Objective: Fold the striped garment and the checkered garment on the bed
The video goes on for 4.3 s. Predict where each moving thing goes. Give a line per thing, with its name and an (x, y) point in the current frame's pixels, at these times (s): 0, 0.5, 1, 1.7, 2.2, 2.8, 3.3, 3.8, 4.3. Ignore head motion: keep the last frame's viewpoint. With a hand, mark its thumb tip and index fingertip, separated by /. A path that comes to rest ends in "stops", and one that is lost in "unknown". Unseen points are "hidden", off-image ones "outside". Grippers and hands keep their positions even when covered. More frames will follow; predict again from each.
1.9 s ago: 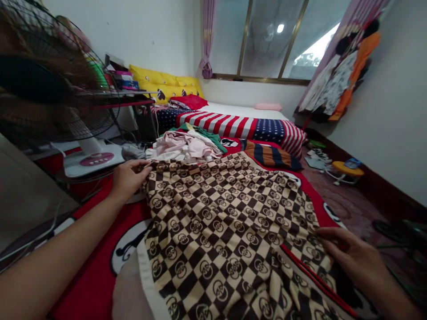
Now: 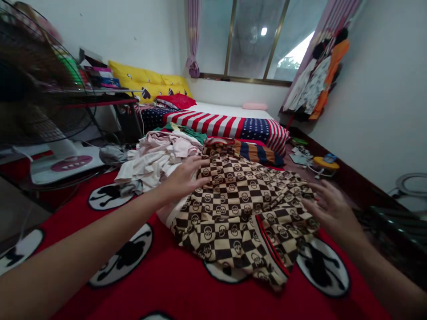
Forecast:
brown and beige checkered garment: (240, 212) (243, 202) (228, 221) (239, 202) (243, 215) (247, 228) (239, 221) (229, 210) (232, 224)
left hand: (208, 178)/(210, 163) (173, 214)/(186, 218) (155, 239)/(175, 239) (173, 238)/(191, 237) unknown
right hand: (302, 207)/(301, 197) (273, 253)/(270, 254) (277, 260)/(268, 252) (350, 211)/(342, 206) (360, 258)/(353, 259) (316, 169)/(320, 171) (271, 162)/(270, 160) (210, 154)/(213, 154) (216, 173)/(214, 164)

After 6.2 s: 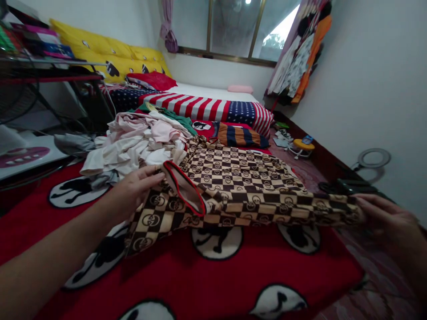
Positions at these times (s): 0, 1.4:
left hand: (168, 178)/(175, 174) (229, 189)/(228, 177)

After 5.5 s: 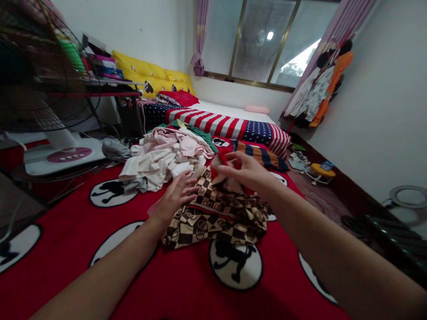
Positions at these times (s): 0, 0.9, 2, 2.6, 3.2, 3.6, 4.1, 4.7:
brown and beige checkered garment: (217, 209) (211, 206) (214, 212) (210, 209) stops
left hand: (187, 176)/(192, 172) (188, 177)/(191, 179) (204, 180)/(200, 163) (196, 168)/(202, 156) (201, 220)/(204, 189) (215, 192)/(213, 178) (193, 192)/(196, 187) (194, 220)/(203, 215)
right hand: (223, 166)/(226, 158) (254, 216)/(251, 214) (225, 177)/(223, 178) (227, 181)/(225, 167) (231, 195)/(232, 182) (229, 202)/(224, 192) (257, 229)/(237, 221) (252, 220)/(254, 222)

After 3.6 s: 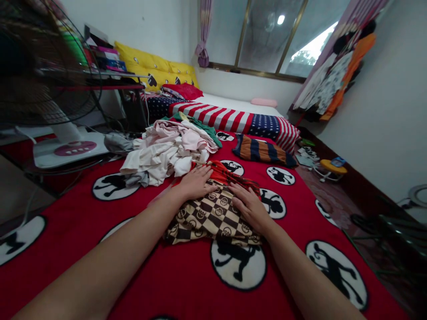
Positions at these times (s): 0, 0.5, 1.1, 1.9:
left hand: (218, 187)/(215, 172) (195, 187)/(198, 182) (195, 215)/(204, 211) (196, 210)/(185, 211)
right hand: (232, 198)/(226, 187) (261, 226)/(239, 218) (256, 217)/(257, 219) (267, 252)/(262, 252)

